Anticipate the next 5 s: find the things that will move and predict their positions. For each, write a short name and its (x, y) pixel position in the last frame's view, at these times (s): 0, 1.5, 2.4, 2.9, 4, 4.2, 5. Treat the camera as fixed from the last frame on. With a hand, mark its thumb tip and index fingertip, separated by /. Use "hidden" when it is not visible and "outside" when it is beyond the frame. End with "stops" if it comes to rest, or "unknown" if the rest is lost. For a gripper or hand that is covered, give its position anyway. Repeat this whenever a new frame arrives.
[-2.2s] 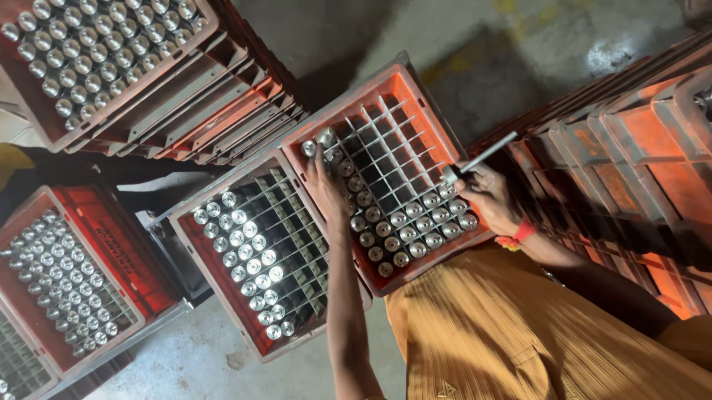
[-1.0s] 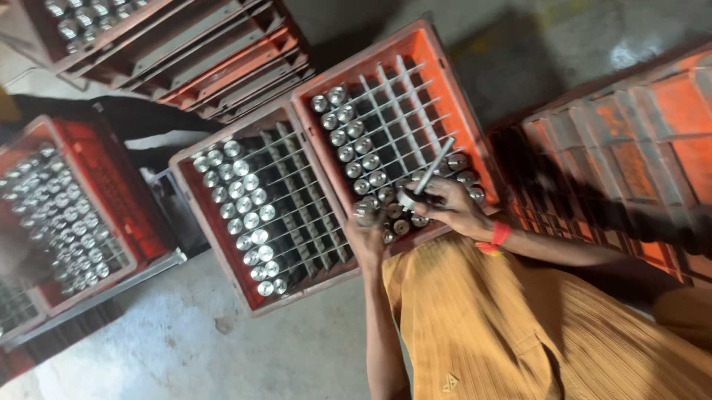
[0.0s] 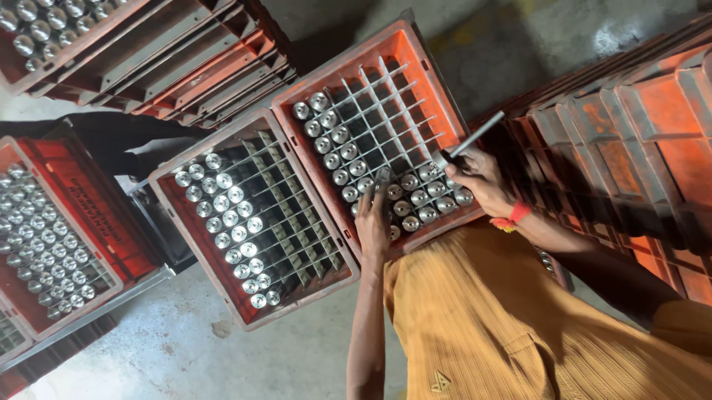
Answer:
metal gauge with long rod handle: (463, 144) (433, 189) (483, 135) (466, 158) (444, 172) (493, 128) (481, 158)
shiny metal cylinder: (254, 224) (412, 224) (399, 170) stops
shiny metal cylinder: (245, 209) (245, 209) (245, 209) (242, 209) (423, 209) (418, 162) (417, 159)
left hand: (379, 203)/(380, 178) (431, 229)/(422, 220) (391, 195)/(393, 179) (255, 198)/(230, 200) (437, 213)/(421, 195) (418, 187)/(417, 163) (280, 249)/(254, 252)
right hand: (446, 173)/(445, 157) (428, 219)/(419, 197) (463, 162)/(463, 144) (452, 186)/(449, 169) (439, 201)/(432, 179) (470, 155)/(472, 137) (465, 182)/(463, 167)

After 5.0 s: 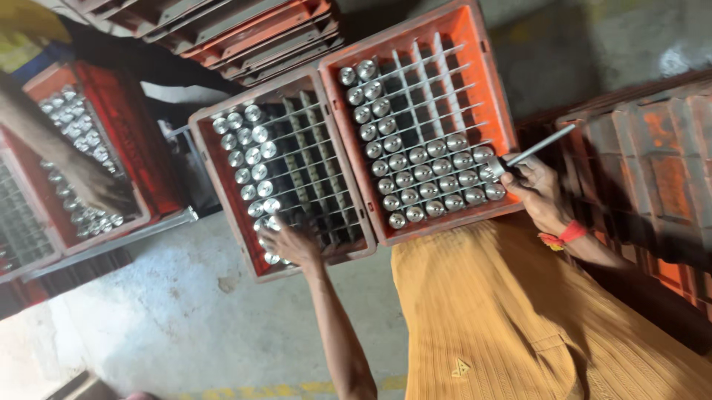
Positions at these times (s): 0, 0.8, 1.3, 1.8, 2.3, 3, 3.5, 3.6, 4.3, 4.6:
metal gauge with long rod handle: (522, 156) (465, 178) (469, 197) (571, 127) (538, 150) (492, 137) (478, 170) (478, 170) (507, 127) (506, 143)
shiny metal cylinder: (275, 223) (342, 206) (449, 221) (483, 141) stops
shiny metal cylinder: (281, 240) (281, 240) (281, 240) (281, 240) (282, 240) (291, 251) (416, 219) (420, 213) (417, 180) (410, 140)
left hand: (301, 214)/(276, 211) (365, 201)/(355, 208) (460, 235)/(456, 218) (460, 166)/(475, 138) (315, 236)/(291, 234) (284, 254)/(283, 238) (428, 214)/(417, 208) (426, 215)/(417, 208) (429, 182)/(410, 169) (395, 172)/(397, 154)
right hand: (500, 177)/(502, 162) (454, 205)/(450, 184) (463, 227)/(452, 202) (534, 145)/(541, 130) (511, 175)/(513, 156) (469, 162)/(472, 145) (461, 202)/(458, 179) (455, 206)/(451, 180) (480, 158)/(478, 144) (482, 167)/(484, 156)

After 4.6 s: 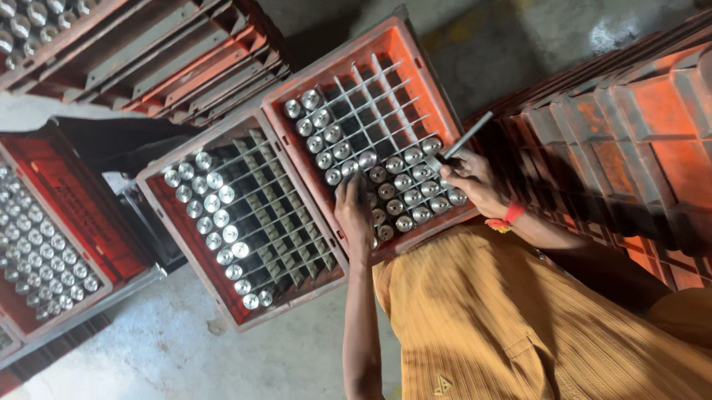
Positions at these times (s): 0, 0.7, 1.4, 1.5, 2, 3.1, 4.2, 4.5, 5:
metal gauge with long rod handle: (458, 144) (431, 170) (443, 177) (442, 176) (410, 179) (471, 145) (422, 184) (436, 194) (484, 129)
shiny metal cylinder: (265, 298) (263, 294) (249, 327) (248, 331) (392, 218) (377, 156) stops
shiny metal cylinder: (250, 301) (250, 301) (250, 301) (250, 301) (250, 301) (250, 301) (399, 221) (417, 227) (386, 151)
left hand: (358, 190)/(357, 173) (275, 286)/(252, 291) (259, 322)/(242, 329) (255, 333)/(238, 326) (406, 219)/(389, 205) (281, 262)/(270, 252) (415, 221)/(396, 212) (436, 234)/(424, 214) (401, 165)/(403, 134)
right hand: (441, 171)/(440, 159) (423, 197)/(419, 186) (434, 205)/(429, 186) (431, 208)/(425, 188) (405, 211)/(397, 191) (454, 172)/(452, 158) (416, 217)/(409, 195) (432, 226)/(423, 205) (461, 157)/(461, 143)

